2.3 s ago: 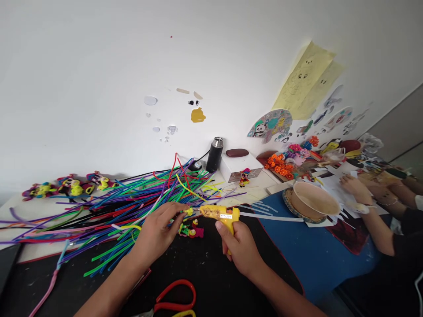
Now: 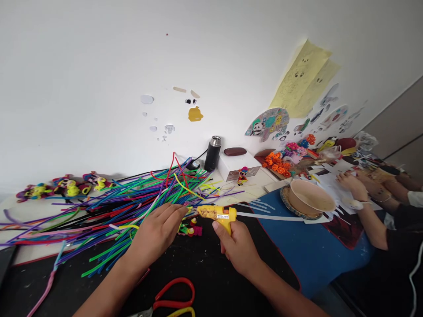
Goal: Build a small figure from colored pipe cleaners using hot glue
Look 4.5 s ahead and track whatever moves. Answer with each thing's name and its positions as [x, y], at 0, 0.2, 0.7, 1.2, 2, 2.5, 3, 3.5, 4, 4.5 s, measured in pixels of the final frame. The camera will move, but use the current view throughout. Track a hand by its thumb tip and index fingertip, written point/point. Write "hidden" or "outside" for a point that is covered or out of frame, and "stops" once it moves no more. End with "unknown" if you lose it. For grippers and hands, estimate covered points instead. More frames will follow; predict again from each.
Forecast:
small yellow pipe cleaner piece: [189, 209] [189, 210] [189, 209] [189, 209] [181, 204] [177, 201] stops
left hand: [181, 216]/[188, 212] [181, 219]/[190, 213] [179, 219]/[189, 212] [179, 217]/[189, 211] [178, 220]/[189, 213] [177, 203]/[175, 196] [176, 203]/[173, 199] stops
right hand: [213, 221]/[223, 246] [213, 219]/[223, 246] [212, 221]/[224, 246] [213, 222]/[224, 246] [214, 220]/[224, 244] [218, 220]/[214, 234] [209, 221]/[210, 240] [208, 219]/[215, 249] stops

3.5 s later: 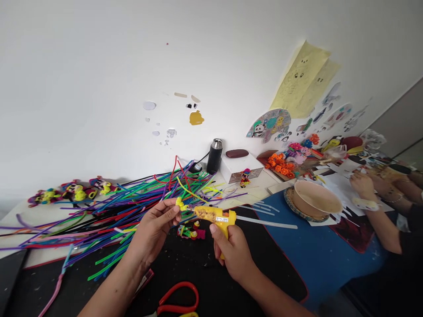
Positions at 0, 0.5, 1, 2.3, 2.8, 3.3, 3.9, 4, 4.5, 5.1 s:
yellow hot glue gun: [219, 217] [220, 216] [220, 215] [221, 215] [221, 214] [219, 216] [220, 216] [220, 216] [223, 219] [236, 219]
small yellow pipe cleaner piece: [180, 204] [181, 204] [181, 205] [182, 205] [182, 204] [181, 204] [182, 204] [182, 204] [172, 199] [192, 210]
left hand: [182, 207]/[179, 203] [180, 207]/[177, 203] [181, 208]/[177, 205] [182, 208]/[179, 206] [182, 209]/[178, 206] [182, 208]/[179, 205] [183, 208]/[178, 205] [183, 208]/[178, 206] [174, 202]/[170, 201] [192, 213]/[188, 209]
right hand: [210, 222]/[218, 252] [211, 220]/[218, 249] [212, 220]/[218, 250] [214, 219]/[218, 248] [214, 219]/[218, 248] [212, 220]/[217, 249] [213, 221]/[218, 248] [213, 221]/[218, 247] [220, 222]/[215, 237] [231, 223]/[234, 236]

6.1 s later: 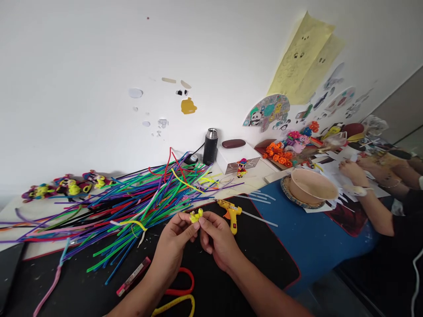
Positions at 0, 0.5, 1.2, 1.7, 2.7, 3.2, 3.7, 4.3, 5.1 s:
small yellow pipe cleaner piece: [196, 217] [209, 217] [199, 220] [193, 219] [188, 223] [188, 226] stops
left hand: [201, 222]/[193, 223] [183, 226]/[183, 209] [179, 227]/[190, 212] [185, 233]/[189, 213] [186, 232]/[191, 216] [182, 216]/[189, 212] [187, 216]/[191, 220] stops
right hand: [199, 217]/[197, 223] [211, 214]/[212, 220] [199, 217]/[204, 222] [192, 216]/[198, 221] [189, 221]/[194, 226] [190, 223]/[194, 228] [191, 224]/[192, 230] [191, 225]/[193, 228] [192, 224]/[192, 224]

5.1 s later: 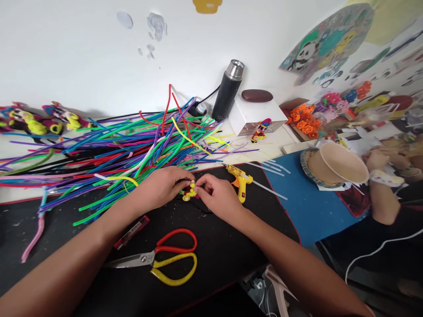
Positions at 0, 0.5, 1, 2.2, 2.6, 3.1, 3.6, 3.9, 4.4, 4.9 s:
left hand: [191, 181]/[195, 184] [192, 182]/[195, 186] [191, 182]/[195, 185] [188, 180]/[194, 179] [188, 179]/[192, 182] [187, 179]/[194, 183] [184, 190]/[192, 180] [182, 192]/[194, 172] [171, 198]/[181, 176] [174, 192]/[180, 172]
right hand: [197, 189]/[197, 189] [196, 191]/[195, 191] [195, 190]/[196, 192] [193, 196]/[197, 192] [193, 199]/[195, 189] [194, 198]/[194, 191] [198, 188]/[194, 184] [189, 191]/[187, 187] [193, 186]/[191, 187] [193, 184]/[192, 187]

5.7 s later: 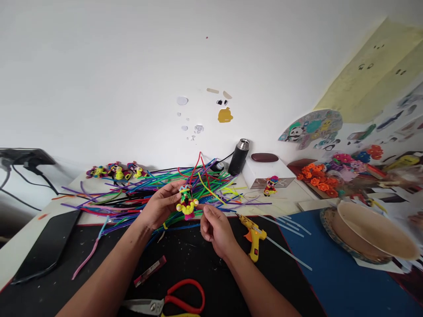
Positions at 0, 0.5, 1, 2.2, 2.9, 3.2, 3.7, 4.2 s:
small yellow pipe cleaner piece: [188, 209] [193, 212] [199, 212] [204, 207] stops
green and magenta pipe cleaner figure: [187, 202] [192, 205] [199, 205] [205, 200] stops
left hand: [183, 195]/[185, 183] [189, 196]/[190, 185] [189, 191]/[193, 184] [209, 212]/[201, 186] [211, 209]/[200, 184] [210, 211]/[202, 185] [207, 212]/[203, 189] [208, 212]/[204, 189]
right hand: [204, 205]/[199, 213] [201, 214]/[202, 229] [204, 214]/[198, 225] [209, 211]/[208, 223] [210, 210]/[210, 222] [210, 210]/[210, 221] [212, 208]/[209, 222] [214, 206]/[207, 222]

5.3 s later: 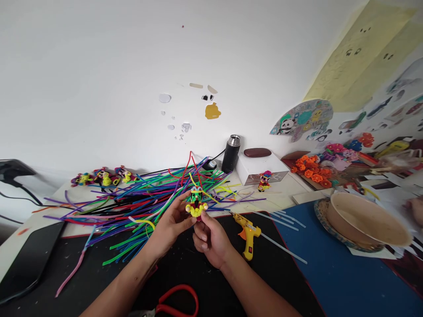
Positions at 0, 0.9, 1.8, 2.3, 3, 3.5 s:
small yellow pipe cleaner piece: [196, 210] [197, 206] [195, 208] [177, 197] [174, 198] [194, 209]
green and magenta pipe cleaner figure: [196, 203] [197, 202] [195, 204] [178, 194] [174, 192] [193, 201]
left hand: [198, 216]/[193, 193] [192, 211]/[193, 194] [194, 213]/[192, 194] [175, 202]/[176, 191] [173, 204]/[171, 180] [196, 215]/[190, 188]
right hand: [204, 208]/[199, 226] [203, 211]/[196, 223] [200, 214]/[194, 227] [199, 213]/[188, 223] [203, 212]/[192, 217] [217, 201]/[206, 207]

